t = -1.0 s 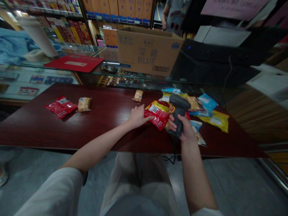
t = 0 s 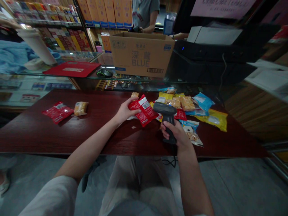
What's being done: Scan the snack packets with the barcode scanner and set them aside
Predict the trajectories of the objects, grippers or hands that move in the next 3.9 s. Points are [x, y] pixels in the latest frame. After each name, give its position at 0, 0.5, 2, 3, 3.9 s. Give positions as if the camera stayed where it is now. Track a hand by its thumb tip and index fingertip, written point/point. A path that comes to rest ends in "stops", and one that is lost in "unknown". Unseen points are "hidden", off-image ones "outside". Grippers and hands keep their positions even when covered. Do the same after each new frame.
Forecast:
red snack packet: [143, 110] [133, 107] [95, 106] stops
small clear packet of golden pastry: [135, 95] [135, 95] [134, 99] [139, 105] [137, 104]
left hand: [141, 111]/[139, 99] [131, 103]/[127, 92] [134, 106]/[131, 102] [136, 102]/[138, 104] [140, 110]/[138, 100]
right hand: [162, 122]/[165, 125] [162, 122]/[165, 126] [163, 120]/[165, 123] [161, 121]/[164, 124] [157, 124]/[158, 123]

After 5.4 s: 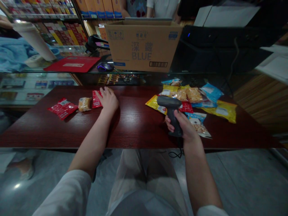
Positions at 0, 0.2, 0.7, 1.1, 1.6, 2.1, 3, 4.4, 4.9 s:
black handheld barcode scanner: [172, 111] [174, 110] [176, 109] [176, 108] [176, 109] [174, 110] [171, 112] [175, 110] [196, 104]
yellow snack packet: [155, 104] [155, 104] [155, 104] [158, 104] [155, 104] [150, 104] [144, 98] [125, 97] [109, 102]
left hand: [116, 97]/[112, 88] [124, 98]/[120, 86] [128, 97]/[120, 87] [153, 114]/[154, 109] [150, 110]/[151, 105] [149, 109]/[144, 94] [140, 108]/[138, 94] [130, 102]/[128, 97] [128, 98]/[125, 95]
right hand: [173, 110]/[171, 116] [177, 108]/[171, 113] [180, 107]/[169, 109] [180, 107]/[168, 109] [179, 107]/[167, 109] [177, 109]/[166, 109] [169, 113]/[163, 113] [175, 110]/[169, 109] [197, 104]/[193, 108]

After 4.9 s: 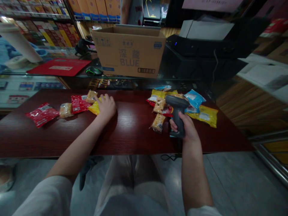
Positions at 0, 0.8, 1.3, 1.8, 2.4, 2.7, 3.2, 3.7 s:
black handheld barcode scanner: [178, 111] [180, 115] [159, 113] [154, 115] [154, 116] [156, 114] [165, 110] [171, 108]
small clear packet of golden pastry: [159, 106] [161, 102] [131, 104] [131, 102] [132, 103] [127, 101] [107, 100] hidden
left hand: [116, 103]/[114, 100] [154, 106]/[155, 104] [127, 98]/[133, 99] [127, 97]/[135, 97] [131, 97]/[136, 99] [127, 97]/[128, 99] [110, 100]/[106, 94] [111, 103]/[114, 99]
right hand: [178, 112]/[176, 114] [182, 116]/[175, 116] [160, 112]/[154, 112] [152, 116]/[148, 117] [152, 117]/[151, 118] [155, 115]/[150, 115] [164, 110]/[157, 111] [171, 109]/[164, 108]

